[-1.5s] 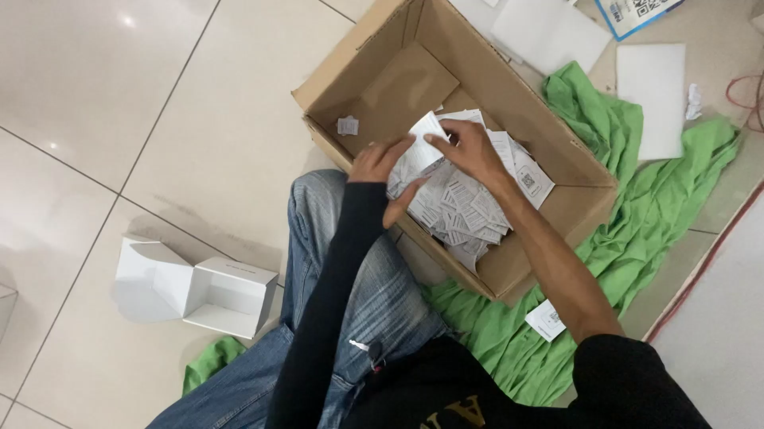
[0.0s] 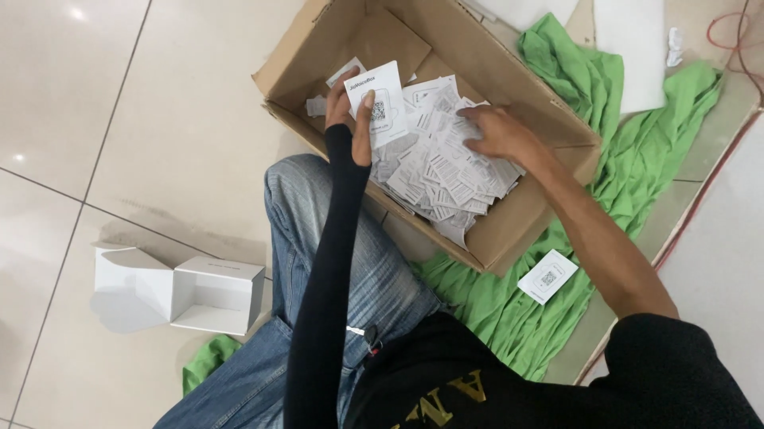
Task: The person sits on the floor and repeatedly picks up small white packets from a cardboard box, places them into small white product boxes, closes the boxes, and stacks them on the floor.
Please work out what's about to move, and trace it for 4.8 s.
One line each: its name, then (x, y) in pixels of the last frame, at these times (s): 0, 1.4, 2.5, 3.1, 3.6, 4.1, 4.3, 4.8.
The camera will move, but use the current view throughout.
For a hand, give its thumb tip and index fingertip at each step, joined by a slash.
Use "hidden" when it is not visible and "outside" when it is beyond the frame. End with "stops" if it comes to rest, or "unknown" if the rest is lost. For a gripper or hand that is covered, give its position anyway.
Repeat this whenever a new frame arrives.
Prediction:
white product box with hinged lid: (215, 296) (215, 296) (215, 296) (249, 288) (222, 313) (238, 295) stops
bunch of white QR-code leaflets: (377, 105) (415, 127) (331, 246) (258, 300) (241, 295) stops
white cardboard insert with slot: hidden hidden outside outside outside outside outside (251, 428)
left hand: (369, 96)/(371, 86) (403, 113)/(411, 111) (344, 242)/(333, 219) (233, 305)/(222, 295) (197, 396)/(180, 384) outside outside outside
right hand: (470, 143)/(464, 106) (448, 121)/(449, 112) (291, 236)/(268, 219) (242, 285)/(232, 278) (201, 330)/(189, 325) outside outside (244, 408)/(221, 410)

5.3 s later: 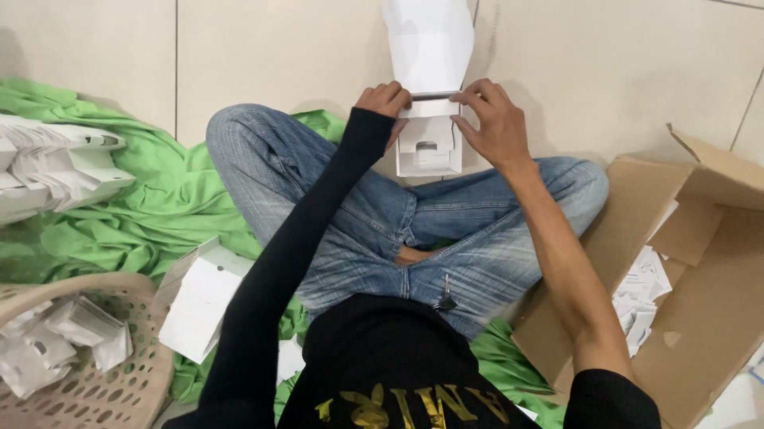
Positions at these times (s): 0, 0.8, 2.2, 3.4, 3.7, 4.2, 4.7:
white product box with hinged lid: (430, 137) (430, 137) (430, 137) (430, 137) (420, 113) (421, 114) (427, 138)
white cardboard insert with slot: (429, 133) (396, 140) (396, 140) hidden hidden hidden hidden
white cardboard insert with round holes: hidden (214, 277) (215, 268) (420, 95) (419, 100) hidden hidden
left hand: (408, 118)/(409, 102) (200, 245)/(199, 231) (182, 255)/(186, 228) (396, 110)/(365, 37) (406, 26)/(384, 2) (401, 112)/(384, 63) (380, 158)/(411, 93)
right hand: (456, 116)/(454, 98) (224, 291)/(212, 266) (253, 305)/(226, 291) (445, 114)/(464, 43) (455, 21)/outside (436, 103)/(443, 68) (459, 158)/(450, 103)

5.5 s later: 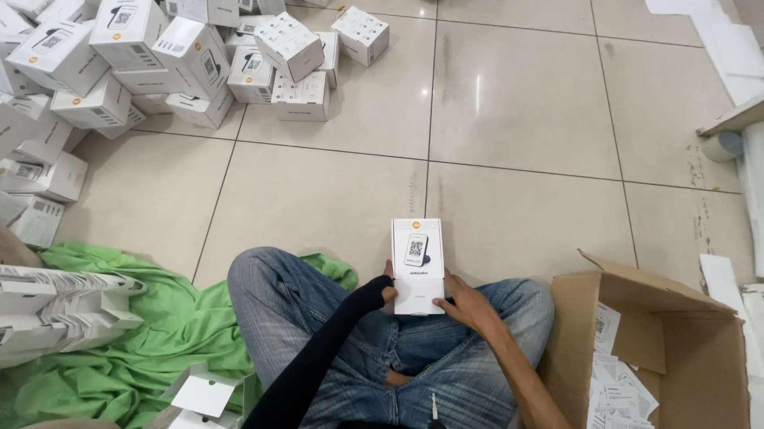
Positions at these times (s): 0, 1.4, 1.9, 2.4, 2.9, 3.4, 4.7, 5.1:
white product box with hinged lid: (418, 265) (425, 262) (417, 90) hidden hidden hidden hidden hidden
white product box with hinged lid: (289, 45) (289, 45) (289, 45) (289, 45) (295, 38) (368, 128) (417, 242) (407, 265)
left hand: (395, 289)/(392, 255) (398, 291)/(391, 280) (406, 254)/(402, 213) (310, 127)/(301, 94) (330, 89)/(309, 46) (338, 183)/(338, 182) (404, 248)/(390, 223) (398, 280)/(372, 281)
right hand: (434, 300)/(444, 262) (435, 302)/(445, 294) (409, 261)/(410, 227) (326, 224)/(329, 191) (317, 224)/(320, 193) (408, 184)/(410, 178) (435, 240)/(449, 232) (442, 257)/(452, 249)

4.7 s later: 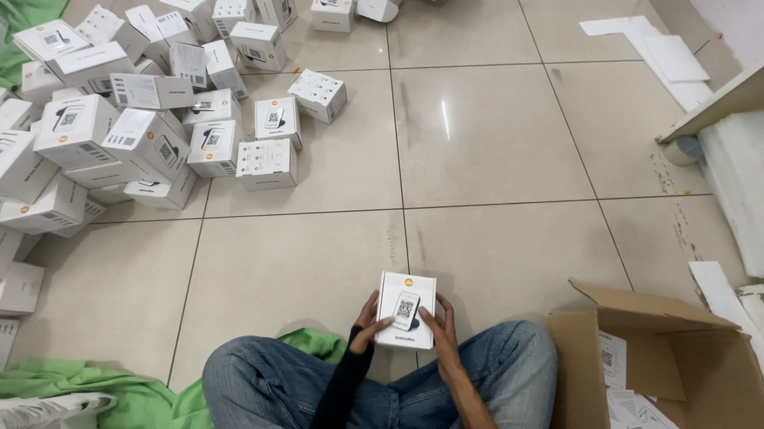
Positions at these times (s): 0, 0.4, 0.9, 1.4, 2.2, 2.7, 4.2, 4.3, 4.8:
white product box with hinged lid: (406, 310) (399, 338) (390, 348) (400, 353) (446, 368) stops
bunch of white QR-code leaflets: hidden hidden hidden (636, 375) (636, 375) (614, 345) outside outside outside
left hand: (392, 320)/(375, 292) (392, 356)/(366, 357) (339, 339)/(349, 313) (394, 349)/(393, 305) (614, 393)/(645, 351) (643, 408)/(673, 368) outside outside/(650, 423) outside
right hand: (423, 311)/(437, 295) (434, 328)/(443, 314) (436, 358)/(429, 347) (481, 413)/(480, 386) (606, 389)/(615, 371) (595, 361)/(620, 340) outside outside outside

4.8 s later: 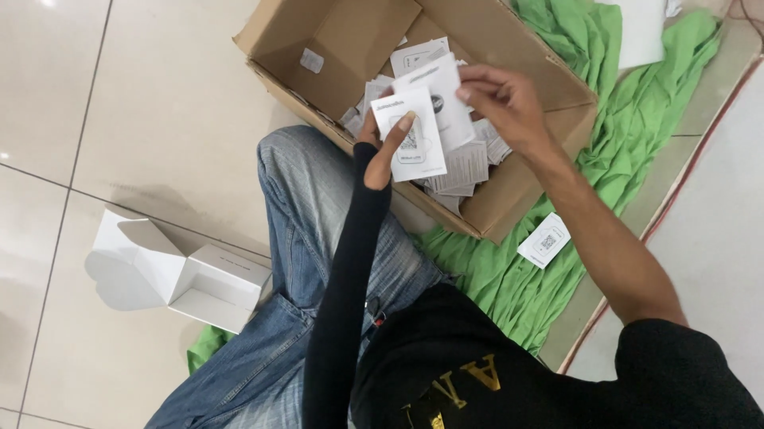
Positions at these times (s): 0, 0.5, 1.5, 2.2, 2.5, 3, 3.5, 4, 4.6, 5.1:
white product box with hinged lid: (218, 288) (218, 288) (245, 317) (229, 292) stops
bunch of white QR-code leaflets: (413, 129) (345, 171) (269, 274) (253, 256) (253, 256) (253, 256) hidden hidden hidden hidden
white cardboard insert with slot: hidden hidden hidden hidden hidden outside (181, 330) (189, 340) (215, 343) (215, 343)
left hand: (403, 123)/(399, 106) (336, 169)/(331, 152) (263, 282)/(243, 282) outside outside outside (179, 339)/(160, 335) (186, 348)/(164, 356) outside outside
right hand: (468, 87)/(461, 69) (490, 87)/(482, 75) (255, 300)/(226, 288) outside outside outside (182, 305)/(160, 302) (193, 310)/(181, 315) outside outside

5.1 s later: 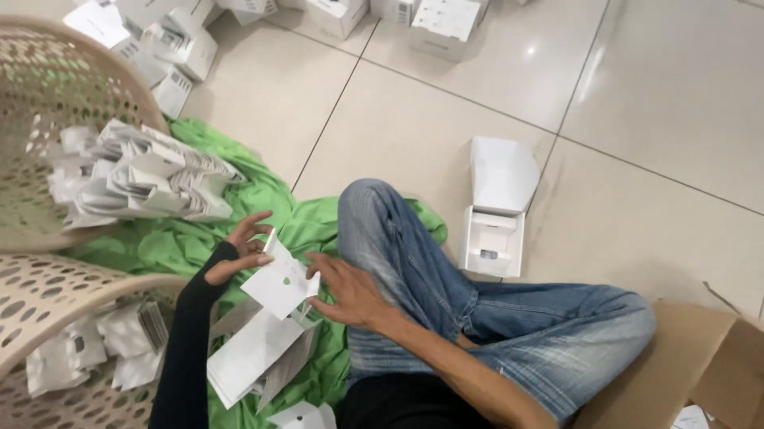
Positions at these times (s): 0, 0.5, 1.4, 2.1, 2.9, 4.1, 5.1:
white product box with hinged lid: (493, 242) (493, 242) (493, 242) (493, 242) (533, 183) outside outside
white cardboard insert with round holes: (282, 281) (513, 200) (502, 191) (495, 190) hidden hidden hidden
white product box with hinged lid: (445, 26) (445, 26) (445, 26) (445, 26) (445, 26) (445, 26) (460, 54)
left hand: (270, 261)/(272, 228) (478, 211)/(479, 162) (473, 204)/(476, 165) (471, 198)/(456, 155) (501, 186)/(482, 148) (488, 97)/(493, 48) (455, 182)/(467, 160)
right hand: (311, 303)/(309, 277) (539, 218)/(543, 168) (522, 213)/(524, 174) (518, 202)/(537, 167) (523, 189)/(540, 161) (502, 160)/(512, 128) (506, 125)/(508, 115)

